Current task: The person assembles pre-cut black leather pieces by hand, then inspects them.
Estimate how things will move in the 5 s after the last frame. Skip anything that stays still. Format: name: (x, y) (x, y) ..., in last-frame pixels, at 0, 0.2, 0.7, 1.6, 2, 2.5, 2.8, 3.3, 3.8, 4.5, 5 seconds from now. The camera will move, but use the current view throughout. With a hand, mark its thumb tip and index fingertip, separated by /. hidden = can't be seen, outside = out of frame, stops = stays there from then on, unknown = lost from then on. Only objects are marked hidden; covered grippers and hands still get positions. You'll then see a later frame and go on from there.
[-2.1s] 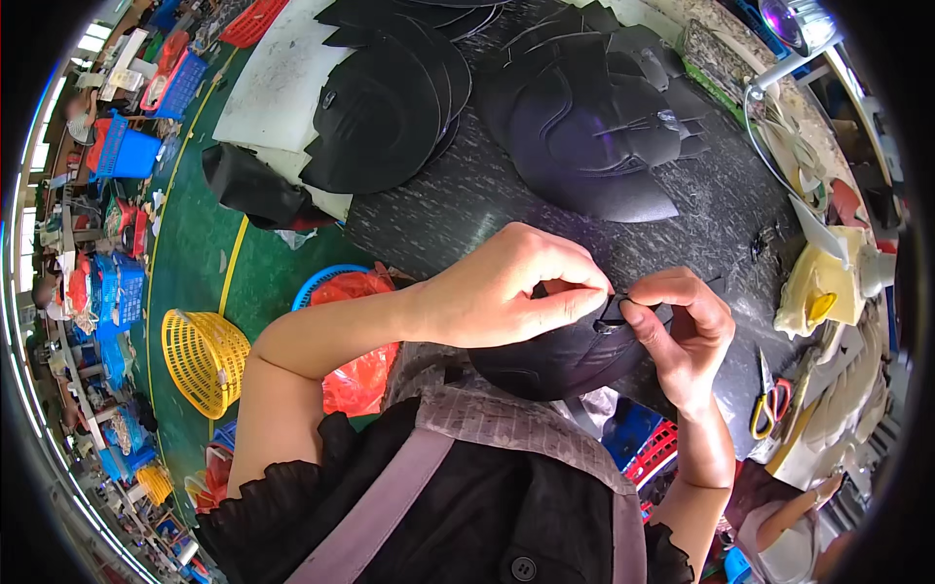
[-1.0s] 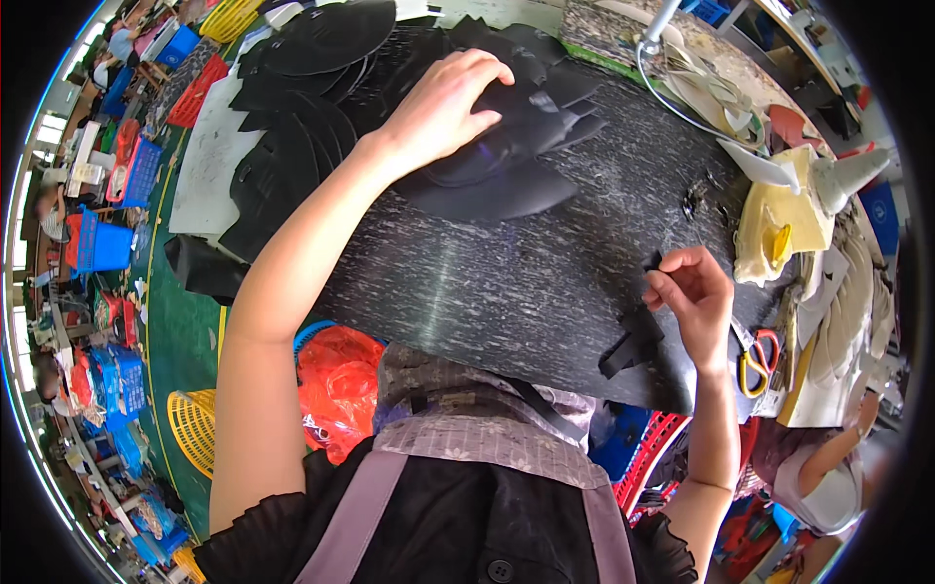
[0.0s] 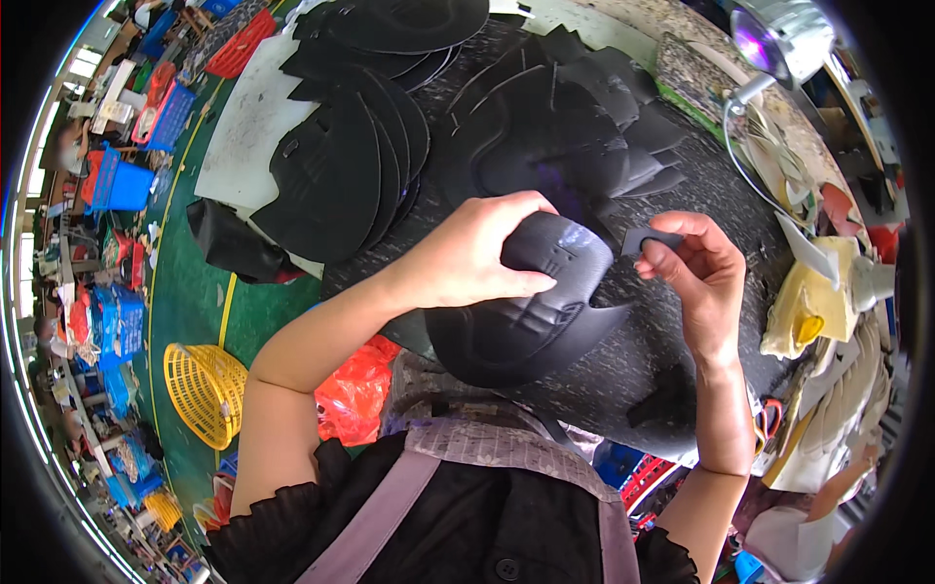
black leather shoe upper: (526, 307) (537, 332) (532, 332) (529, 346) (521, 356) (538, 377) (543, 387) (533, 373) (541, 384) (541, 380) (550, 395)
small black strap tab: (647, 239) (596, 271) (578, 270) (587, 281) (585, 314) (583, 353) (587, 350) (584, 332) (583, 337) (587, 325) (589, 343)
left hand: (547, 286)/(553, 236) (564, 297)/(573, 248) (558, 293)/(559, 250) (557, 309)/(561, 265) (545, 304)/(548, 273) (556, 362)/(565, 337) (552, 361)/(568, 343) (557, 338)/(565, 316) (562, 361)/(568, 328) (569, 344)/(564, 335) (575, 364)/(567, 343)
right hand: (646, 252)/(649, 221) (592, 282)/(597, 246) (583, 283)/(582, 258) (580, 292)/(579, 268) (558, 372)/(571, 337) (586, 354)/(580, 343) (597, 336)/(596, 329) (591, 355)/(608, 341) (597, 343)/(607, 338) (596, 335)/(611, 303) (588, 357)/(602, 314)

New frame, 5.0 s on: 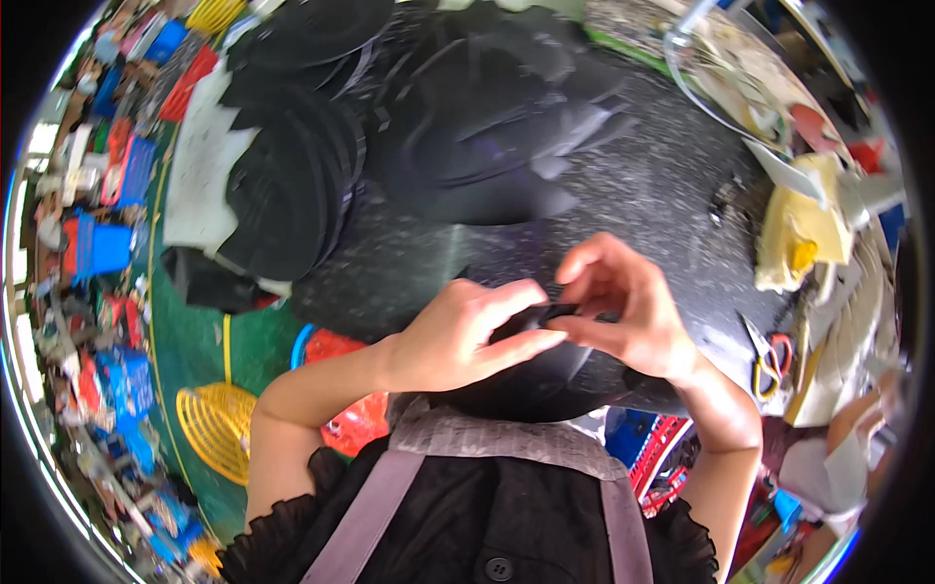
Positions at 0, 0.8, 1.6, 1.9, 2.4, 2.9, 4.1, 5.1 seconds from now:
black leather shoe upper: (533, 372) (463, 267) (463, 267) (463, 267) (491, 320) (503, 331) (490, 364) (510, 373)
small black strap tab: (560, 311) (497, 207) (497, 207) (497, 207) (506, 238) (520, 264) (535, 304) (541, 312)
small metal buckle: hidden (718, 210) (566, 323) (591, 312) (517, 320) (524, 297) hidden hidden
left hand: (548, 336)/(536, 316) (540, 314)/(564, 291) (555, 316)/(575, 299) (526, 290)/(533, 257) (476, 272)/(472, 249) (489, 291)/(500, 271) (506, 322)/(504, 302) (534, 349)/(532, 321)
right hand: (561, 327)/(566, 278) (715, 195)/(716, 190) (555, 343)/(555, 300) (585, 322)/(590, 306) (536, 331)/(532, 317) (533, 314)/(555, 289) (520, 334)/(528, 272) (587, 268)/(558, 306)

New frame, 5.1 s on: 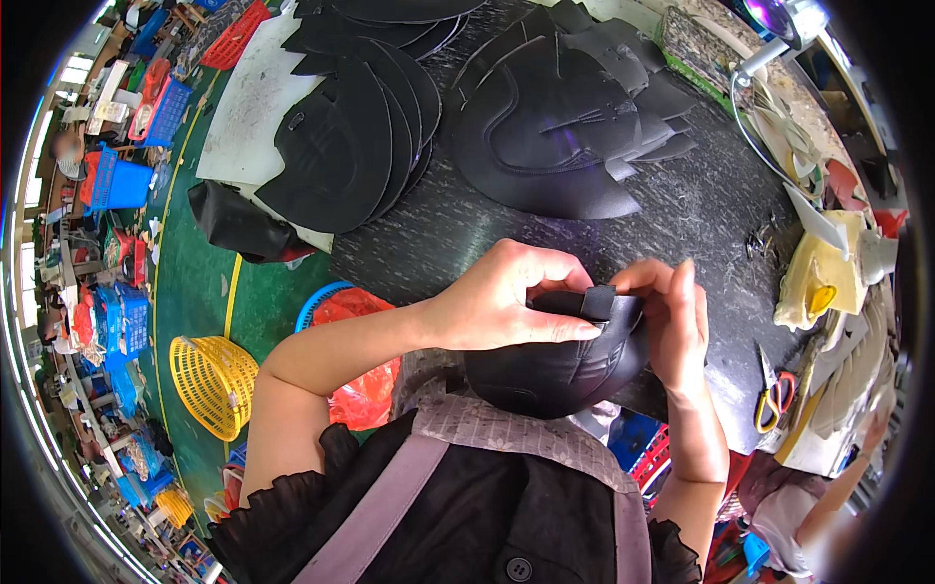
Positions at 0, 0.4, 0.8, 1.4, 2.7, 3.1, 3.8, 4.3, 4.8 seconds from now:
black leather shoe upper: (558, 358) (566, 358) (561, 355) (389, 149) (524, 209) (450, 175) (332, 132) stops
black leather shoe upper: (545, 127) (545, 127) (545, 127) (545, 127) (545, 127) (545, 127) (545, 127) (535, 122) (569, 159)
small black strap tab: (599, 302) (623, 296) (603, 287) (313, 108) (534, 121) hidden hidden hidden hidden
small black strap tab: hidden hidden hidden hidden hidden hidden hidden (686, 350) (707, 333)
small metal buckle: hidden (619, 320) (474, 200) (329, 107) (547, 135) hidden hidden hidden hidden
left hand: (590, 336)/(589, 310) (611, 333)/(599, 309) (593, 320)/(573, 301) (334, 120)/(325, 110) (517, 161)/(523, 126) (502, 102)/(519, 49) (560, 96)/(602, 58) (564, 116)/(569, 60) (590, 129)/(593, 85)
right hand: (654, 266)/(617, 299) (655, 256)/(629, 289) (601, 291)/(618, 292) (773, 214)/(773, 198) (720, 240)/(722, 222) (706, 351)/(712, 337) (671, 392)/(674, 377) (674, 383)/(677, 376) (714, 347)/(725, 332)

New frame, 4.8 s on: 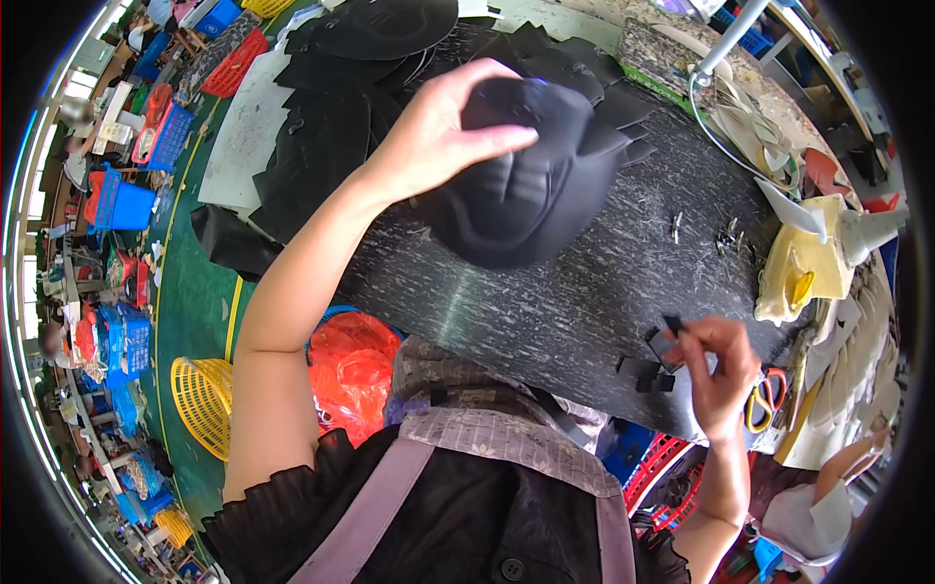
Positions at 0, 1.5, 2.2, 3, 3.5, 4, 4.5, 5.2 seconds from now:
black leather shoe upper: (519, 172) (535, 358) (533, 353) (513, 288) (498, 265) (498, 265) (502, 282) (516, 328)
small black strap tab: (673, 328) (585, 305) (577, 289) (528, 209) (521, 207) (521, 207) (522, 210) (545, 269)
small metal buckle: (675, 226) (675, 226) (675, 226) (682, 219) (563, 315) (562, 327) (566, 308) (549, 304)
left hand: (533, 143)/(534, 103) (552, 309)/(565, 282) (553, 297)/(566, 278) (512, 230)/(513, 221) (551, 312)/(571, 320) (551, 329)/(569, 321) (488, 212)/(482, 180) (518, 292)/(526, 271)
right hand: (682, 341)/(692, 325) (590, 279)/(585, 282) (591, 297)/(603, 286) (686, 222)/(688, 205) (573, 320)/(565, 295) (560, 346)/(556, 313) (581, 323)/(577, 302) (550, 320)/(560, 302)

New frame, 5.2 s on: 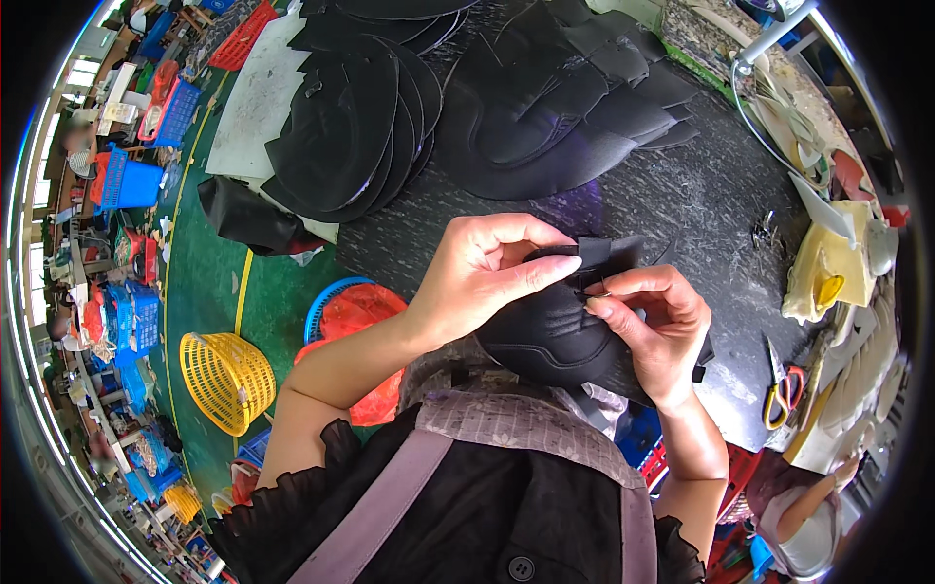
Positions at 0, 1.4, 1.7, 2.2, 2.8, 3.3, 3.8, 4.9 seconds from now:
black leather shoe upper: (558, 314) (550, 337) (544, 344) (543, 344) (542, 349) (549, 349) (554, 347) hidden
small black strap tab: (593, 253) (583, 283) (590, 287) (596, 287) (591, 300) (583, 309) (591, 298) hidden
small metal buckle: (595, 291) hidden hidden (581, 310) (574, 320) (576, 329) (585, 319) hidden
left hand: (564, 276)/(573, 253) (562, 294)/(563, 278) (570, 294)/(563, 282) (550, 285)/(551, 275) (569, 296)/(569, 296) (565, 301)/(573, 296) (572, 294)/(579, 290) (462, 152)/(457, 76)
right hand: (595, 308)/(607, 289) (580, 305)/(606, 277) (575, 314)/(592, 252) (583, 328)/(606, 251) (578, 339)/(600, 262) (594, 316)/(604, 294) (600, 303)/(609, 287) (709, 352)/(717, 342)

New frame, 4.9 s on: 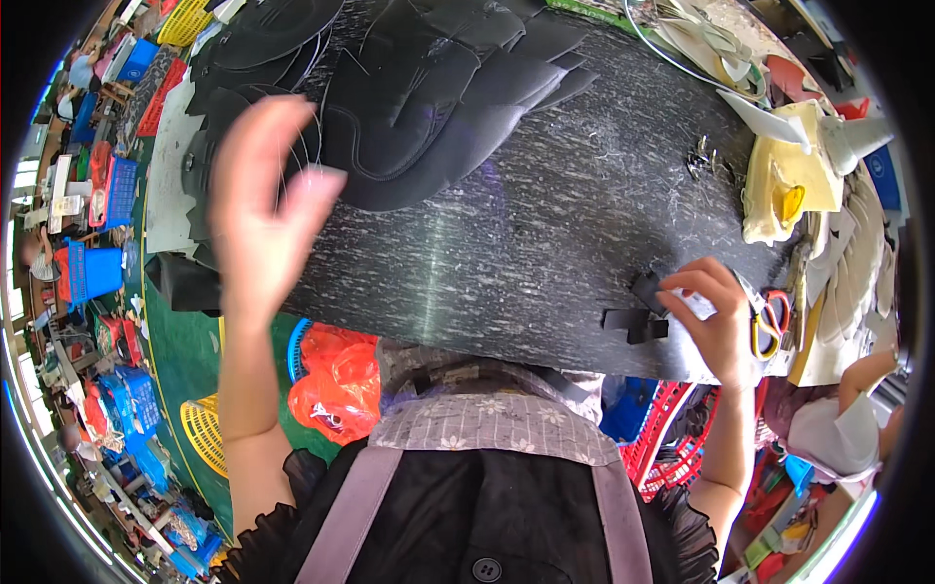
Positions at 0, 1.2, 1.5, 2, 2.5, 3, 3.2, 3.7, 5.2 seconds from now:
black leather shoe upper: (409, 114) (476, 270) (478, 320) (470, 333) (499, 337) (487, 328) (484, 326) (482, 331) (422, 222)
small black strap tab: (649, 289) (594, 265) (537, 258) (536, 267) (536, 276) (519, 277) (529, 252) (530, 250) (422, 155)
left hand: (334, 180)/(303, 109) (480, 238)/(472, 182) (499, 293)/(497, 223) (488, 283)/(492, 243) (498, 296)/(510, 253) (484, 266)/(502, 235) (486, 269)/(496, 248) (503, 287)/(494, 264) (526, 273)/(534, 250)
right hand: (667, 302)/(672, 289) (571, 270)/(567, 251) (535, 268)/(529, 251) (518, 317)/(513, 283) (533, 259)/(530, 262) (548, 266)/(557, 187) (536, 267)/(550, 252) (534, 262)/(543, 228) (633, 131)/(630, 120)

